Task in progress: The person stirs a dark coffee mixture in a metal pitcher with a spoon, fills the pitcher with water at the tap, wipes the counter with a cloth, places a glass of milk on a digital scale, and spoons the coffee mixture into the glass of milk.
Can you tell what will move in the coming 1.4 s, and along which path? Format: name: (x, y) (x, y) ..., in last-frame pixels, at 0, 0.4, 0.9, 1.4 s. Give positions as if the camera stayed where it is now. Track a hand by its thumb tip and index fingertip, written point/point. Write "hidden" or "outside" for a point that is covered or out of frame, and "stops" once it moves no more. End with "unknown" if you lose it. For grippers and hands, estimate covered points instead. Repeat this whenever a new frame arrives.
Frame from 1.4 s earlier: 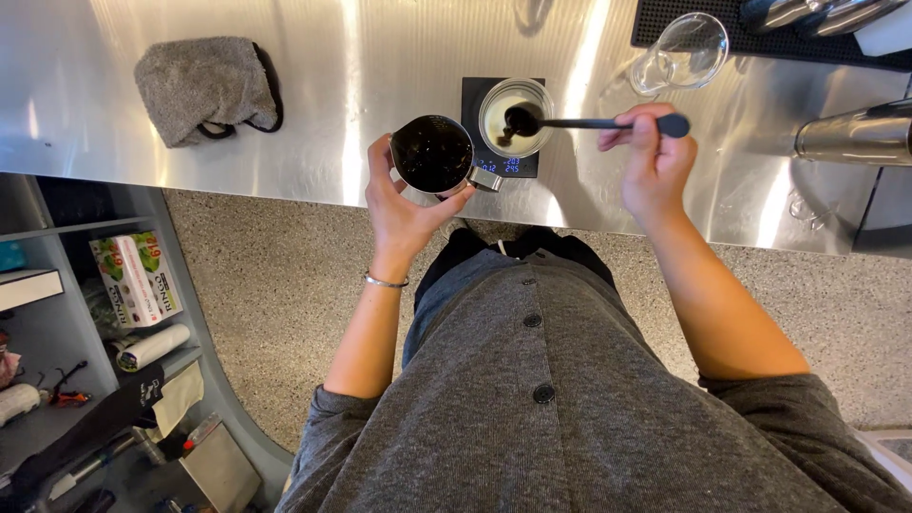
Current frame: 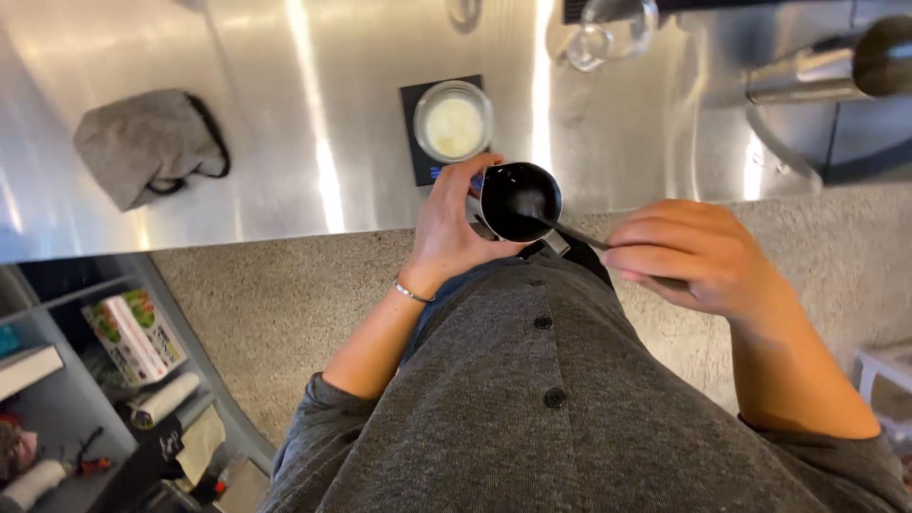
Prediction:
small metal pitcher: (519, 204) (663, 164) (718, 91) (691, 89)
long black spoon: (591, 242) (699, 206) (733, 124) (733, 124)
left hand: (524, 237)/(494, 157) (604, 220)/(597, 135) (669, 143)/(654, 71) (508, 185)/(478, 174)
right hand: (612, 271)/(606, 255) (685, 263)/(683, 246) (740, 213)/(809, 160) (646, 223)/(640, 220)

